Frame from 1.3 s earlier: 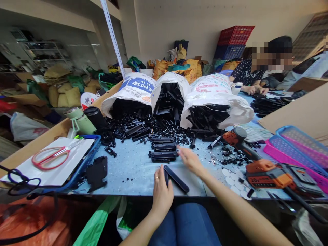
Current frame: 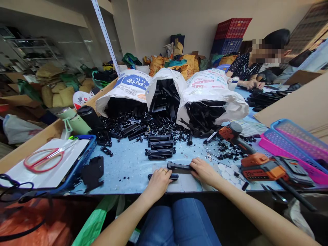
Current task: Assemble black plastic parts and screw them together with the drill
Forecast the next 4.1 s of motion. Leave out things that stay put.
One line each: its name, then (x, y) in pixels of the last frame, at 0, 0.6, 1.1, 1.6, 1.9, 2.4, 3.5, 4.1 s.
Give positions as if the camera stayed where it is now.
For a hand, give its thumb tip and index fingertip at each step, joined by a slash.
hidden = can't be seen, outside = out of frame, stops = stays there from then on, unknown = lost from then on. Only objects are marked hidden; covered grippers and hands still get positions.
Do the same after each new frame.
long black plastic base: (163, 177) (161, 178) (158, 181) (170, 174) (170, 174) (170, 174) (173, 175) (172, 177)
forked black plastic arm: (182, 167) (188, 181) (183, 181) (192, 179) (194, 180) (194, 180) (196, 179) (192, 177)
left hand: (170, 180)/(172, 172) (177, 182)/(175, 171) (176, 187)/(172, 175) (142, 138)/(144, 137) (142, 144)/(142, 144) (154, 168)/(155, 167) (186, 190)/(182, 173) (185, 187)/(182, 176)
right hand: (191, 172)/(190, 169) (186, 188)/(189, 183) (183, 180)/(184, 177) (193, 183)/(191, 177) (188, 148)/(185, 147) (185, 152)/(184, 151) (190, 185)/(184, 171) (189, 182)/(182, 171)

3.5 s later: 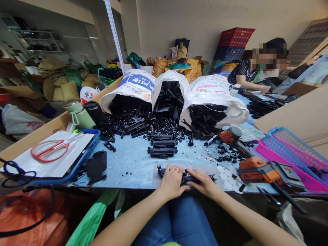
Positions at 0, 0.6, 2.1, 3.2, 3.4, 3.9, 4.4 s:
long black plastic base: (174, 174) (174, 175) (175, 174) (165, 162) stops
long black plastic base: hidden hidden hidden hidden (174, 111) (189, 143) (198, 171)
short black plastic link: (109, 146) (109, 146) (109, 146) (109, 146) (109, 146) (119, 139) (174, 169)
left hand: (188, 187)/(184, 172) (186, 185)/(184, 175) (178, 188)/(181, 174) (172, 166)/(170, 156) (137, 143)/(130, 137) (121, 144)/(121, 140) (175, 170)/(179, 163)
right hand: (191, 183)/(186, 170) (190, 181)/(184, 170) (193, 186)/(198, 179) unknown

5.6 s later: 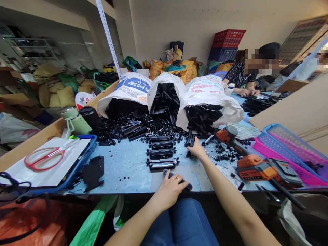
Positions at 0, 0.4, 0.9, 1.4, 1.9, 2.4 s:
long black plastic base: (178, 180) (167, 176) (165, 179) (163, 181) (167, 179) (173, 176)
forked black plastic arm: (190, 143) (191, 169) (193, 185) (192, 187) (194, 182) (199, 182)
left hand: (179, 189)/(189, 183) (169, 178)/(175, 174) (185, 192)/(179, 174) (183, 196)/(178, 179) (191, 186)/(185, 168) (184, 142)/(186, 142)
right hand: (190, 146)/(198, 137) (196, 177)/(191, 169) (195, 190)/(194, 185) (195, 191)/(196, 186) (198, 185)/(197, 180) (214, 156)/(212, 153)

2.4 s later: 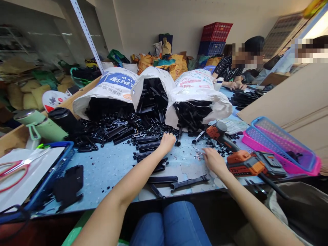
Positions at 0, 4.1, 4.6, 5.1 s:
orange cordless drill: (221, 137) hidden hidden (210, 132)
long black plastic base: (163, 180) (151, 177) (154, 180) (154, 180)
left hand: (174, 141)/(175, 141) (163, 176)/(155, 161) (159, 144)/(151, 140) (163, 149)/(153, 140)

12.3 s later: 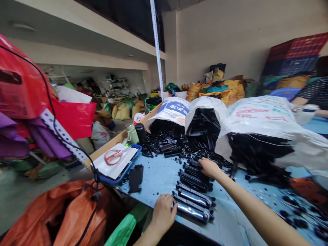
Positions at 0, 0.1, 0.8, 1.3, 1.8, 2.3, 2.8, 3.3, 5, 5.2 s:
bunch of assembled black plastic parts: (195, 187) (195, 187) (196, 184) (195, 188) (186, 217) outside outside outside hidden hidden
assembled black plastic part: hidden hidden hidden hidden hidden (150, 191) (141, 187) outside hidden hidden
handful of black plastic links: hidden hidden hidden (169, 149) (169, 149) (169, 149) (169, 149) (169, 149) (171, 156) (177, 160)
left hand: (173, 203)/(175, 205) (173, 203)/(175, 205) (176, 202)/(176, 205) (174, 205)/(173, 205) (179, 229)/(182, 228) outside/(159, 242) outside outside (169, 147)/(165, 150) (173, 154)/(171, 155)
right hand: (203, 169)/(199, 166) (203, 167)/(199, 166) (205, 168)/(201, 166) (200, 180)/(198, 173) (189, 203)/(191, 190) (163, 245)/(159, 213) (121, 227)/(128, 207) outside/(122, 245) unknown

